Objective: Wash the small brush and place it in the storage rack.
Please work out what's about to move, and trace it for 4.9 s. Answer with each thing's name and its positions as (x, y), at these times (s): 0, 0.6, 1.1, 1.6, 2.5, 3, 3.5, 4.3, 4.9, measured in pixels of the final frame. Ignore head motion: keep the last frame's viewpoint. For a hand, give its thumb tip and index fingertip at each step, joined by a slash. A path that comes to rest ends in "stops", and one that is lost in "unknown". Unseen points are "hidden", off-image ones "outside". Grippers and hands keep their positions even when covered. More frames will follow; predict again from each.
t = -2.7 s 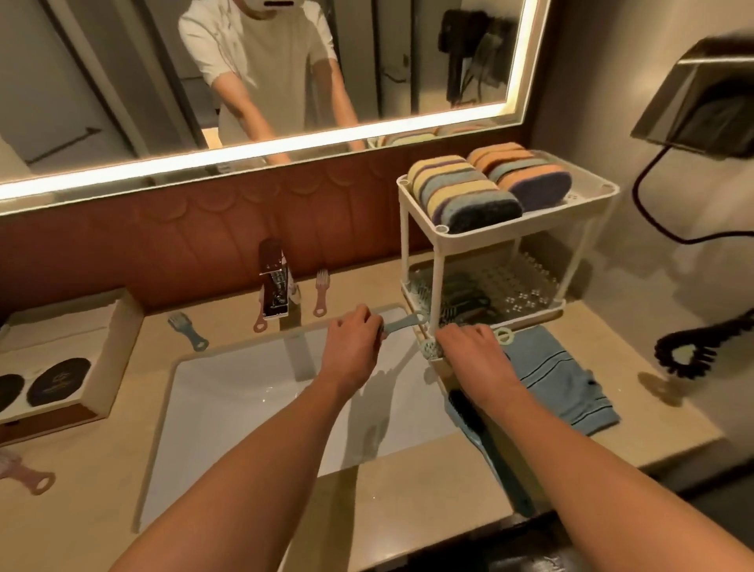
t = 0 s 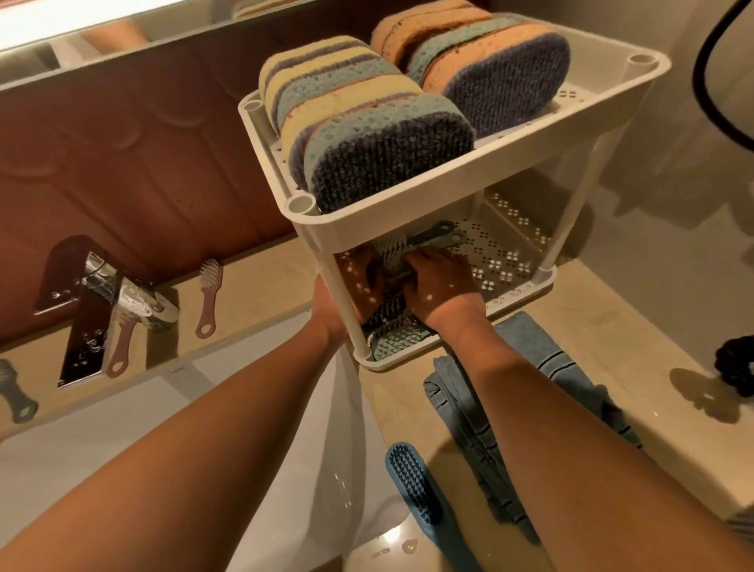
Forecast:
small blue brush: (14, 393) (14, 393) (14, 393) (14, 393) (14, 393) (14, 393) (14, 393) (26, 396) outside
small pink brush: (123, 342) (123, 342) (123, 342) (123, 342) (123, 342) (123, 342) (123, 342) (72, 365) (85, 428)
right hand: (409, 283)/(405, 262) (406, 282)/(401, 261) (406, 286)/(402, 261) (407, 339)/(399, 312) (109, 519)/(103, 463) outside (35, 387)/(51, 344) (63, 377)/(65, 359) (29, 454)/(9, 435)

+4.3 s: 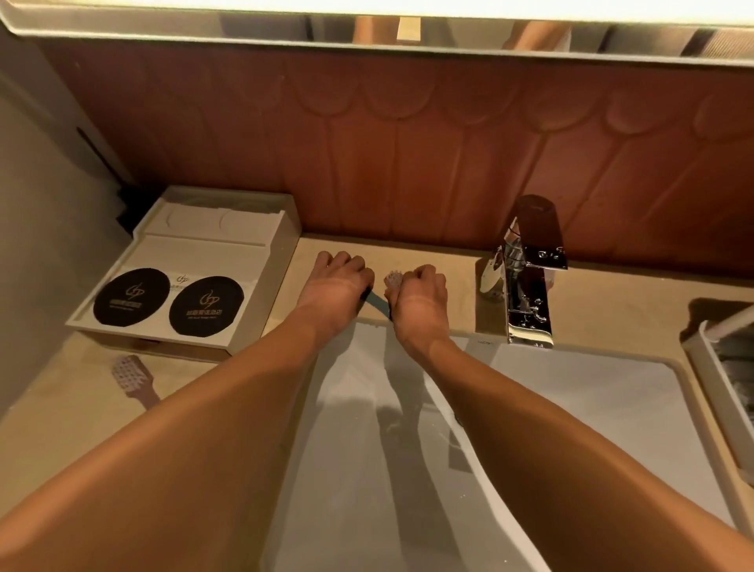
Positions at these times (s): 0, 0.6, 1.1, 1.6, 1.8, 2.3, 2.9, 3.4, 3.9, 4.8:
small blue brush: (370, 298) (394, 363) (529, 467) (738, 477) outside hidden hidden hidden hidden hidden
small pink brush: (401, 289) (453, 371) (617, 478) outside outside outside outside outside outside outside
left hand: (353, 289)/(364, 279) (378, 359)/(402, 336) (531, 470)/(521, 448) (709, 471)/(688, 460) (735, 461)/(714, 449) outside outside outside outside outside
right hand: (400, 298)/(403, 282) (413, 367)/(410, 343) (587, 488)/(566, 452) outside outside outside outside outside outside outside

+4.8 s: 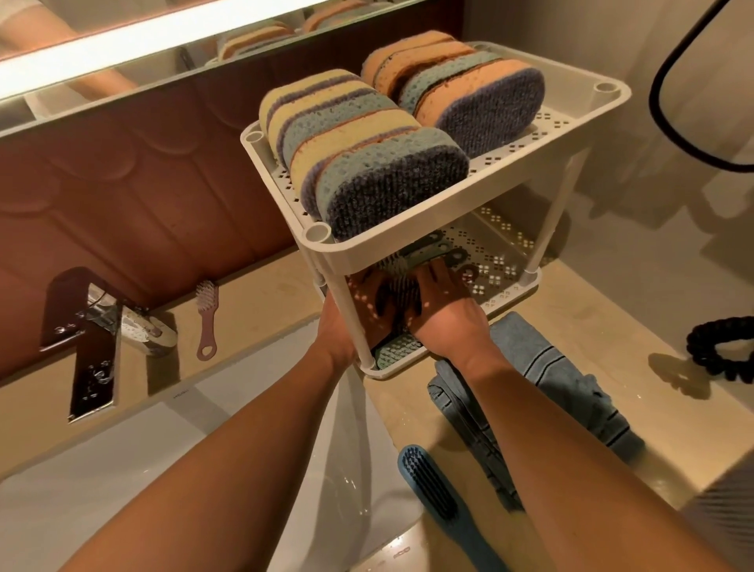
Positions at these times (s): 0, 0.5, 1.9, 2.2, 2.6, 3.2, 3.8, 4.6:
small pink brush: (434, 278) (430, 283) (417, 283) (417, 283) hidden hidden hidden hidden
left hand: (389, 301)/(384, 287) (387, 297)/(380, 295) (336, 343)/(335, 325) (287, 411)/(286, 377) (108, 543)/(113, 485) outside outside outside
right hand: (410, 312)/(415, 277) (408, 311)/(409, 280) (395, 332)/(399, 331) (342, 397)/(350, 382) (151, 535)/(156, 489) outside outside outside/(6, 558)

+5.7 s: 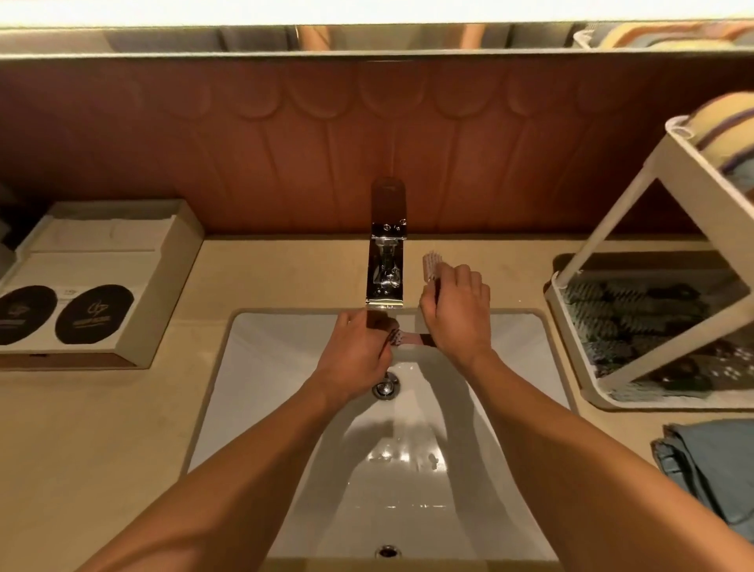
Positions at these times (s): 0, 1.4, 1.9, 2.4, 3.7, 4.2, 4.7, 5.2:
small pink brush: (411, 339) (553, 425) (741, 457) (707, 393) (720, 396) stops
small pink brush: (432, 278) (647, 426) outside outside outside stops
left hand: (386, 340)/(394, 333) (544, 424)/(546, 406) (750, 465)/(727, 448) (697, 394)/(709, 386) (707, 406)/(685, 395) (707, 498)/(686, 441) (687, 571)/(636, 537) (697, 516)/(672, 505)
right hand: (431, 287)/(443, 270) (621, 430)/(619, 403) outside outside (721, 422)/(708, 387) (727, 494)/(723, 432) outside/(705, 565) outside/(711, 557)

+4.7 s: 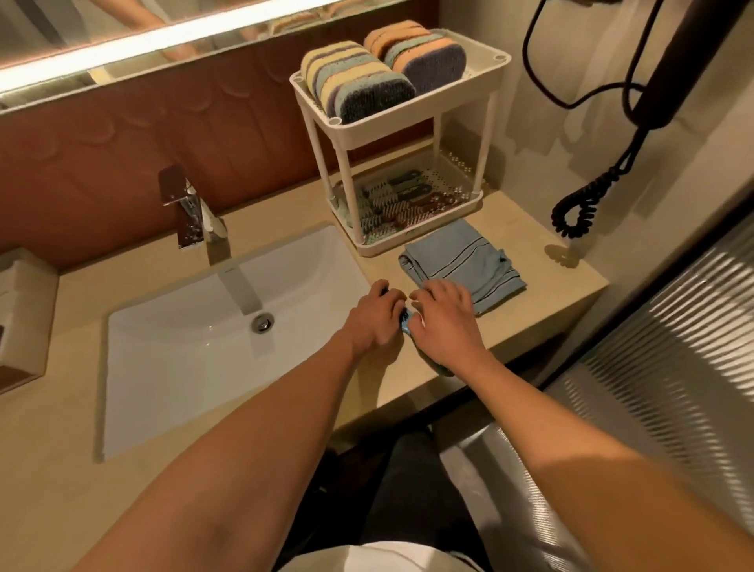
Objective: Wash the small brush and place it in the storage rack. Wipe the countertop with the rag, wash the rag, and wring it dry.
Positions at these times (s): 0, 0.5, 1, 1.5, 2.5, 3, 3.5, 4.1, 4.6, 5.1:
long blue scrub brush: (409, 324) (412, 308) (434, 245) (439, 205) (444, 184) stops
blue striped rag: (462, 269) (462, 269) (462, 269) (462, 269) (462, 269) (465, 266) (468, 295) (427, 335) (343, 384) (213, 450)
left hand: (402, 302)/(397, 308) (393, 271)/(395, 277) (421, 224)/(410, 200) (431, 197)/(422, 212) (433, 203)/(434, 208) (445, 272)/(446, 255) (419, 313)/(424, 303) (397, 335)/(388, 340) (324, 397)/(320, 375) (197, 444)/(199, 429)
right hand: (415, 314)/(417, 297) (405, 310)/(410, 289) (431, 247)/(437, 229) (438, 202)/(445, 194) (440, 205)/(441, 202) (445, 269)/(445, 246) (439, 296)/(434, 297) (411, 330)/(405, 302) (329, 400)/(331, 348) (199, 451)/(221, 395)

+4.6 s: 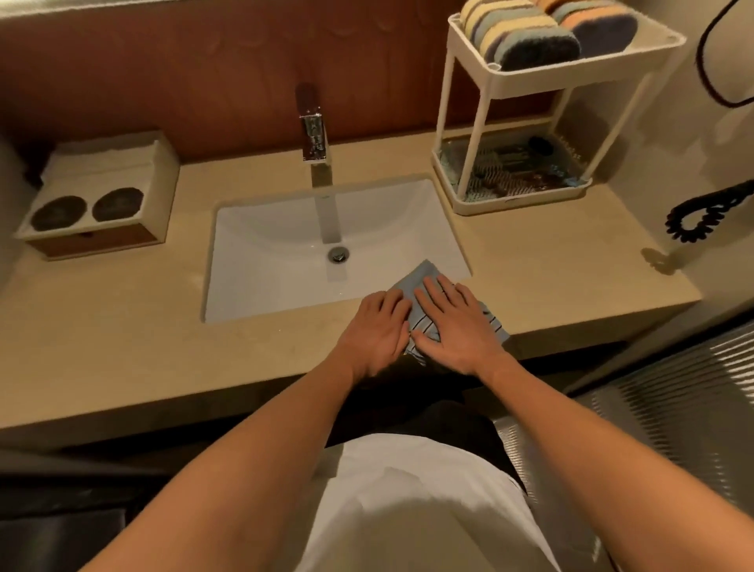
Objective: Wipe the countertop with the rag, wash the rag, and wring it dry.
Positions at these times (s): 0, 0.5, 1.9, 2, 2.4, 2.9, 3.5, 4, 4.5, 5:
blue striped rag: (438, 313) (306, 337) (92, 301) (85, 298) (92, 284) (80, 245) outside outside outside outside
left hand: (407, 325)/(403, 307) (293, 331)/(295, 320) (138, 324)/(138, 312) (135, 322)/(140, 311) (145, 321)/(145, 310) (147, 271)/(146, 271) (68, 288)/(76, 286) (44, 294)/(22, 272) (6, 330)/(4, 306) outside
right hand: (413, 327)/(419, 286) (296, 335)/(316, 298) (139, 329)/(154, 295) (137, 329)/(150, 293) (153, 327)/(160, 293) (161, 291)/(162, 260) (73, 304)/(84, 266) (28, 311)/(39, 272) outside/(14, 300) outside/(9, 313)

